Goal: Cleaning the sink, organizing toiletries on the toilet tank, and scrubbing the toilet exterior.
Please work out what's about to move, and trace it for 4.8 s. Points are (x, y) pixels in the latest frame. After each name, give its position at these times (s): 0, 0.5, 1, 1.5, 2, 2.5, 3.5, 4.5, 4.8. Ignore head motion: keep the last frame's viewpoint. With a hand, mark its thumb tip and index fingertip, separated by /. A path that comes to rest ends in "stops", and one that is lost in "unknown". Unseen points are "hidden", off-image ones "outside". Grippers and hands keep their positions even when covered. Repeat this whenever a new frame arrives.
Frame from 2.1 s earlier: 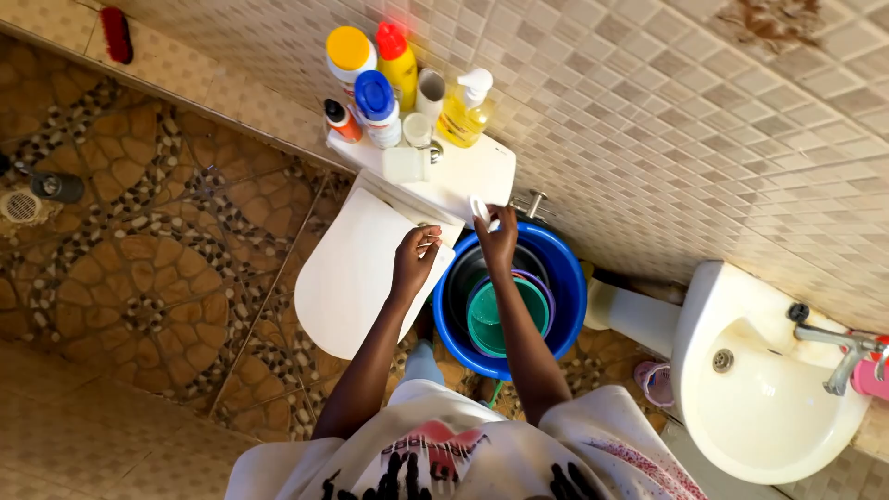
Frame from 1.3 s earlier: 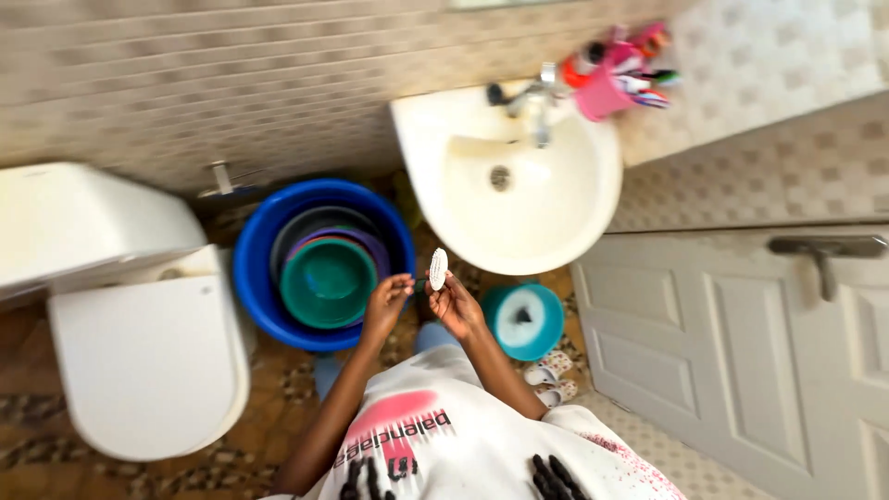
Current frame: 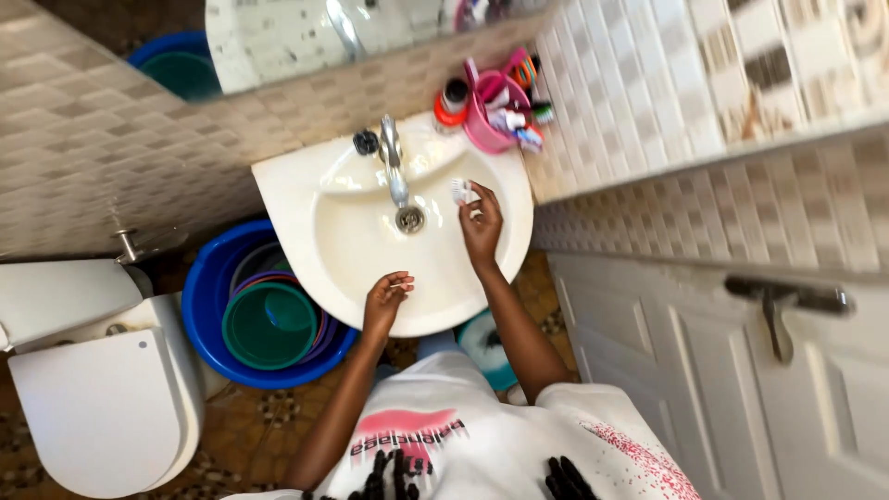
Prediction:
small white oval nail brush: (464, 192) (413, 126) (425, 112) (410, 124) stops
left hand: (404, 289)/(406, 274) (432, 251)/(432, 240) (412, 251)/(414, 241) (405, 269)/(406, 257) (303, 382)/(299, 377) outside (87, 498)/(86, 488) outside outside
right hand: (461, 203)/(469, 182) (422, 130)/(414, 108) (411, 129)/(402, 115) (433, 173)/(418, 164) (324, 365)/(308, 367) (222, 498)/outside (17, 417)/outside outside outside

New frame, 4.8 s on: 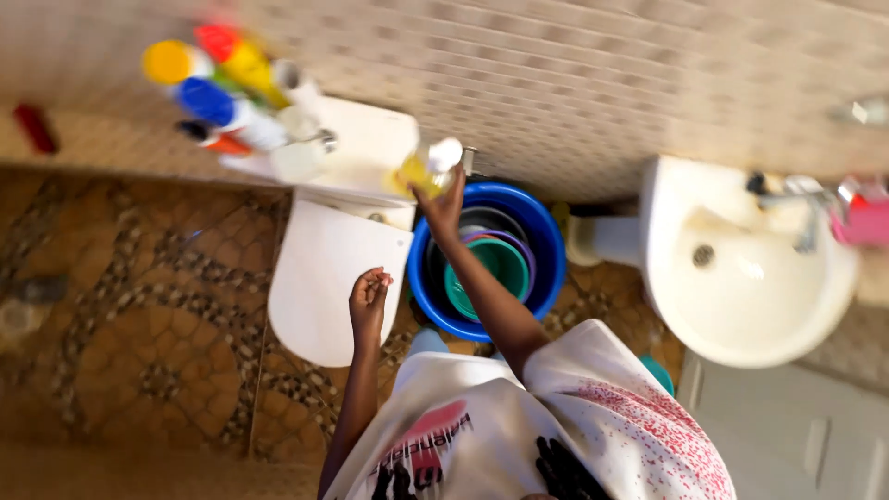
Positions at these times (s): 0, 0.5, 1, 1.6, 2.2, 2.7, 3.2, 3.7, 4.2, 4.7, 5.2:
yellow soap pump bottle: (424, 171) (649, 284) (735, 206) (759, 156) (759, 166) stops
square white jar with round lid: (297, 161) (297, 161) (297, 161) (297, 161) (297, 161) (297, 161) (297, 161) (331, 188) (372, 216) (616, 273) (678, 180)
small clear jar with white lid: (299, 124) (299, 124) (299, 124) (299, 124) (299, 124) (299, 124) (299, 124) (325, 154) (373, 169) (637, 253) (744, 241)
left hand: (386, 281)/(382, 270) (622, 308)/(632, 263) (726, 225)/(717, 192) (749, 174)/(743, 144) (649, 225)/(645, 222) (442, 262)/(446, 260) (329, 240)/(305, 228) (342, 211)/(312, 174) (387, 235)/(361, 202) (602, 297)/(599, 254) (669, 202)/(648, 172)
right hand: (409, 185)/(455, 161) (624, 301)/(654, 276) (739, 239)/(759, 221) (741, 216)/(763, 195) (681, 231)/(684, 217) (469, 224)/(463, 215) (331, 157)/(302, 145) (347, 168)/(315, 151) (378, 189)/(365, 156) (636, 260)/(658, 242) (742, 247)/(766, 233)

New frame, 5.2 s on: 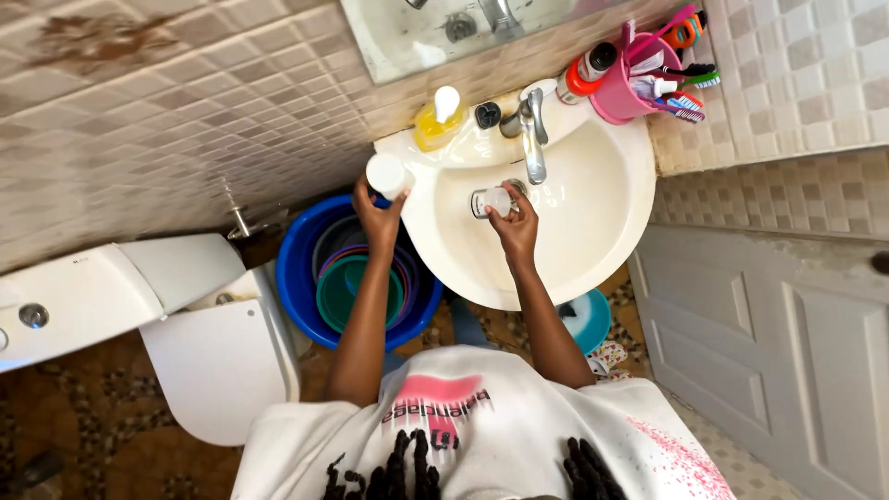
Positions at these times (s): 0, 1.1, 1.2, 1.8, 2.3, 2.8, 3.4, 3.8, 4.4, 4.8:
square white jar with round lid: (388, 175) (416, 127) (418, 124) (414, 150) stops
small clear jar with white lid: (490, 203) (499, 138) (501, 133) (497, 127) stops
small orange bottle with black cap: outside outside outside outside outside outside outside outside (255, 381) (433, 271)
left hand: (409, 191)/(369, 172) (418, 153)/(395, 129) (421, 151)/(396, 128) (387, 236)/(376, 228) (220, 373)/(215, 379) outside outside (16, 387)/outside (280, 375)/(254, 355) (438, 286)/(421, 258)
right hand: (487, 212)/(507, 186) (488, 136)/(506, 110) (493, 133)/(502, 109) (451, 213)/(438, 201) (239, 309)/(218, 314) (39, 423)/(6, 426) outside (11, 422)/outside (269, 390)/(257, 365) (426, 286)/(434, 258)

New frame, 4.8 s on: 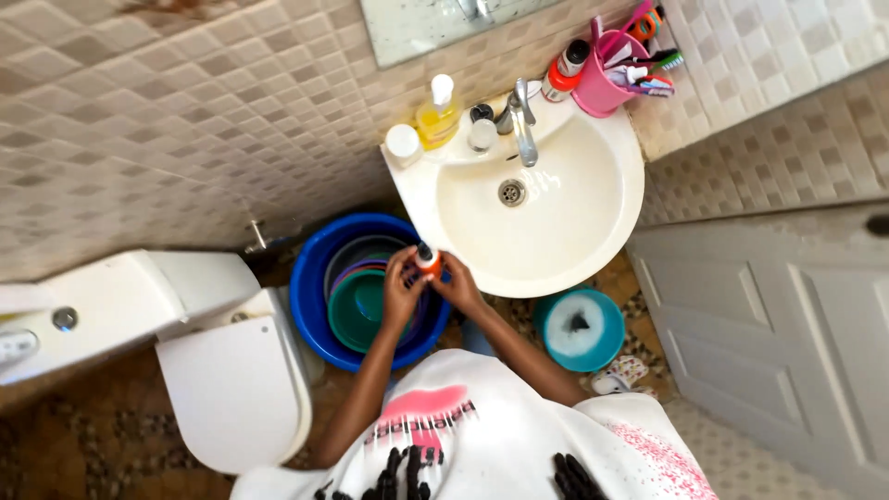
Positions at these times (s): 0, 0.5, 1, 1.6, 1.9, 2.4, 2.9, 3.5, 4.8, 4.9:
square white jar with round lid: (403, 143) (403, 143) (410, 134) (411, 103) (411, 103) (421, 121) (370, 162) (386, 127) (388, 135) (381, 141)
small orange bottle with black cap: (428, 261) (498, 181) (487, 156) (496, 150) (489, 152) (479, 154) (433, 142) (415, 114) (413, 94) (412, 100)
left hand: (436, 278)/(416, 250) (424, 153)/(392, 117) (428, 137)/(394, 108) (477, 155)/(477, 137) (487, 172)/(478, 147) (434, 150)/(404, 118) (392, 180)/(340, 160) (407, 148)/(375, 111) (410, 152)/(374, 121) (402, 158)/(365, 127)
right hand: (424, 279)/(430, 251) (483, 200)/(501, 176) (473, 173)/(491, 152) (482, 164)/(495, 140) (478, 171)/(489, 146) (467, 171)/(481, 145) (418, 154)/(432, 123) (422, 138)/(430, 113) (420, 131)/(400, 116) (419, 135)/(399, 117)

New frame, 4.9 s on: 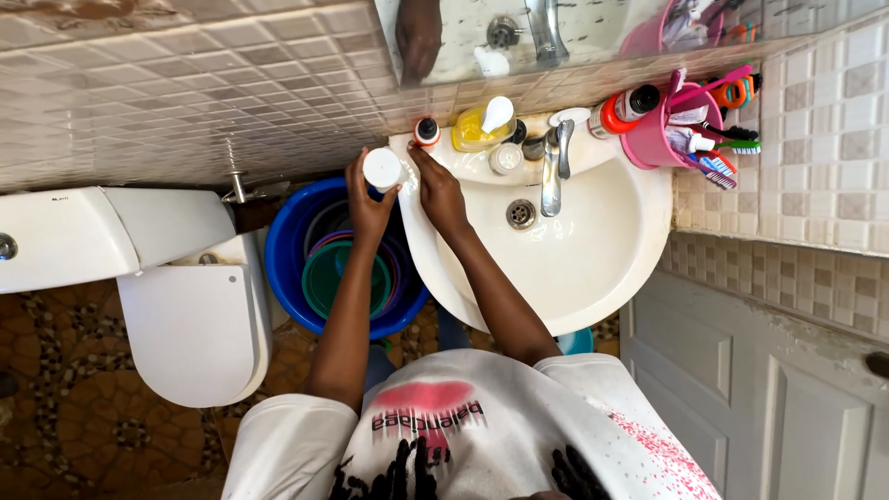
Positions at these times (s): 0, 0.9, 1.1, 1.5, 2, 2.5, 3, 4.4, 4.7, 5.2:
square white jar with round lid: (382, 169) (422, 167) (423, 170) (419, 165) (413, 146) (409, 147) (409, 147) hidden hidden hidden
left hand: (402, 186)/(368, 148) (432, 185)/(412, 141) (416, 193)/(390, 156) (404, 196)/(383, 171) (410, 178)/(392, 148) (403, 198)/(381, 174) (395, 290)/(392, 291) (292, 449)/(290, 444) (377, 447)/(376, 441) (495, 465)/(494, 457)
right hand: (425, 171)/(407, 149) (470, 189)/(458, 169) (471, 203)/(460, 184) (452, 203)/(451, 178) (438, 200)/(442, 166) (465, 221)/(464, 194) (460, 260)/(456, 246) (402, 450)/(399, 438) (471, 461)/(471, 449) (561, 482)/(560, 469)

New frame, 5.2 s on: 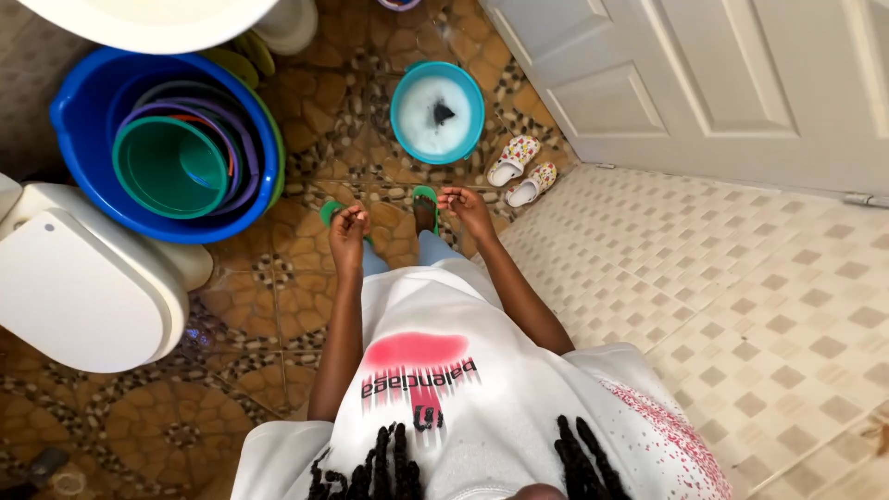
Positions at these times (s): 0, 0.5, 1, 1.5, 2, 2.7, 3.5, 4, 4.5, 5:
teal bucket of soapy water: (438, 112) (438, 112) (438, 112) (458, 102) (474, 132) (362, 246) (259, 405) (254, 415) (230, 422) (230, 422)
left hand: (361, 213)/(358, 207) (403, 166)/(402, 159) (428, 162)/(427, 158) (435, 184)/(432, 179) (420, 223)/(412, 217) (360, 375)/(357, 368) (275, 392)/(279, 392) (266, 407)/(270, 402) (241, 429)/(233, 434) (156, 384)/(153, 388)
right hand: (449, 199)/(443, 189) (487, 149)/(481, 148) (505, 145)/(491, 159) (505, 113)/(513, 112) (487, 123)/(483, 130) (361, 249)/(376, 232) (297, 375)/(293, 375) (242, 375)/(235, 378) (234, 366)/(233, 369) (143, 329)/(140, 324)

